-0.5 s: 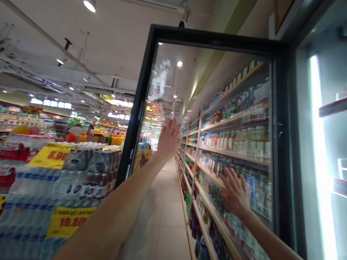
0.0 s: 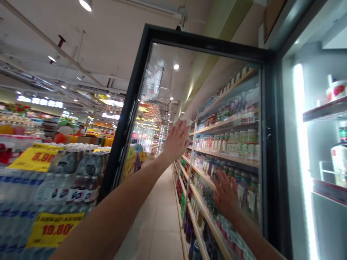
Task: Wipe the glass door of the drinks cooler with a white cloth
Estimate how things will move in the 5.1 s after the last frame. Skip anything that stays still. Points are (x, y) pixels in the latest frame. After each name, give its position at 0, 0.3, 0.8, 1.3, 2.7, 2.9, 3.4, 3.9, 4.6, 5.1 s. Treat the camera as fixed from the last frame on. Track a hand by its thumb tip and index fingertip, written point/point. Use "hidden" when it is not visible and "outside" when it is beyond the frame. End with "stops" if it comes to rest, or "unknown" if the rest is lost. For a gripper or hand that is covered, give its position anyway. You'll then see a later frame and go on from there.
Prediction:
white cloth: (184, 126) (162, 112) (196, 133) (185, 126) (183, 143) (238, 128) (244, 138) (251, 153) (243, 166) (224, 164)
left hand: (182, 135)/(184, 123) (177, 126)/(173, 113) (186, 138)/(189, 126) (182, 137)/(186, 125) (160, 170)/(155, 147) (160, 168)/(155, 147) (160, 167)/(158, 148) (161, 166)/(161, 148) (161, 166)/(160, 148) (174, 176)/(167, 151)
right hand: (215, 189)/(211, 177) (215, 190)/(212, 177) (215, 190)/(211, 177) (216, 190)/(211, 177) (191, 145)/(188, 137) (228, 134)/(229, 125) (230, 144)/(231, 135) (236, 161)/(238, 151) (225, 173)/(227, 161) (219, 179)/(219, 166)

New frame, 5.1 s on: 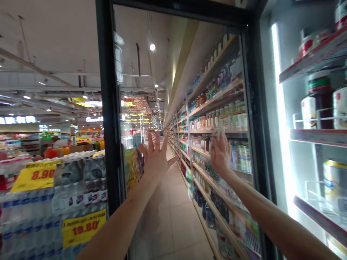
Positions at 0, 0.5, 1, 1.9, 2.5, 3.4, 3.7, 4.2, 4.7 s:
white cloth: (218, 135) (209, 141) (230, 138) (228, 142) (201, 157) (231, 147) (202, 159) (242, 147) (233, 143)
right hand: (216, 148)/(214, 138) (216, 150)/(212, 140) (222, 149)/(221, 138) (218, 154)/(220, 141) (212, 166)/(206, 155) (225, 160)/(224, 148) (213, 167)/(207, 157) (230, 158)/(233, 145) (221, 157)/(222, 145)

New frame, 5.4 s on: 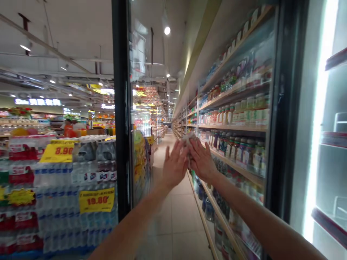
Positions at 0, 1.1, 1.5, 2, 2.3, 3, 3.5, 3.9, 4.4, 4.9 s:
white cloth: (189, 142) (198, 131) (204, 131) (206, 167) (199, 157) (191, 114) (214, 168) (210, 161) (191, 134) (174, 162)
left hand: (187, 159)/(188, 145) (198, 144)/(204, 135) (198, 147)/(207, 137) (192, 160)/(206, 158) (187, 159)/(201, 157) (190, 139)/(201, 131) (204, 166)/(214, 162) (197, 159)/(210, 155) (184, 153)/(196, 147) (163, 171)/(174, 166)
right hand: (193, 160)/(187, 146) (222, 150)/(221, 138) stops

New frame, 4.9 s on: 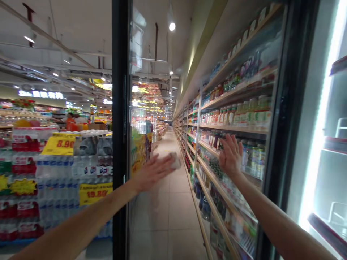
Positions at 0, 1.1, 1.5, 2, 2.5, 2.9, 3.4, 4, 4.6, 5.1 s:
white cloth: (172, 161) (191, 138) (186, 134) (193, 156) (204, 169) (203, 178) (244, 180) (209, 195) (217, 178) (213, 174)
left hand: (161, 170)/(172, 166) (186, 150)/(193, 136) (177, 167)/(173, 148) (180, 176)/(175, 157) (177, 198)/(178, 180) (177, 196)/(177, 180) (177, 194)/(177, 179) stops
right hand: (221, 152)/(220, 140) (212, 154)/(210, 141) (180, 143)/(182, 131) (204, 159)/(203, 147) (210, 170)/(207, 159) (210, 180)/(206, 169) (232, 184)/(234, 171) (215, 203)/(210, 191) (212, 185)/(207, 174) (211, 190)/(203, 182)

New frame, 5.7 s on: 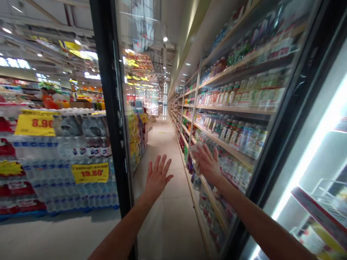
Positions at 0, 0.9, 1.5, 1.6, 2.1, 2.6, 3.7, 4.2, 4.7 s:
white cloth: (196, 155) (233, 152) (231, 151) (244, 146) (188, 146) (190, 138) (190, 77) (193, 101) (135, 27)
left hand: (171, 173)/(170, 159) (171, 174)/(170, 160) (172, 173)/(170, 159) (172, 173)/(170, 159) (170, 176)/(170, 162) (193, 147)/(192, 130) (187, 96)/(197, 84) (180, 106)/(193, 100) (153, 77)/(161, 58)
right hand: (199, 159)/(192, 152) (228, 159)/(228, 146) (225, 158)/(225, 146) (229, 153)/(235, 140) (195, 149)/(192, 138) (198, 148)/(200, 132) (207, 142)/(215, 128) (213, 126)/(222, 110) (217, 127)/(223, 110)

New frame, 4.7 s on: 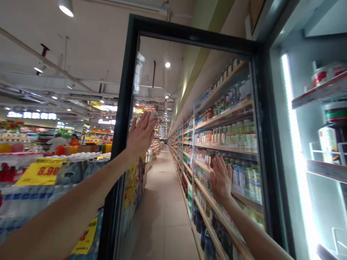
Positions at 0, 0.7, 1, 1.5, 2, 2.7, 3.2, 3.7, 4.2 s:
white cloth: (151, 117) (146, 137) (169, 152) (180, 126) (205, 168) (241, 148) (236, 160) (229, 171) (245, 171)
left hand: (159, 139)/(165, 129) (154, 161)/(161, 152) (165, 166)/(172, 157) (184, 143)/(189, 134) (197, 172)/(207, 166) (181, 183)/(174, 163) (181, 180)/(175, 161) (181, 181)/(174, 163) (178, 190)/(176, 174)
right hand: (212, 172)/(213, 159) (211, 173)/(212, 160) (210, 172)/(212, 159) (210, 172)/(213, 159) (213, 172)/(214, 159) (232, 146)/(235, 135) (230, 161)/(233, 149) (225, 173)/(227, 159) (234, 175)/(239, 163)

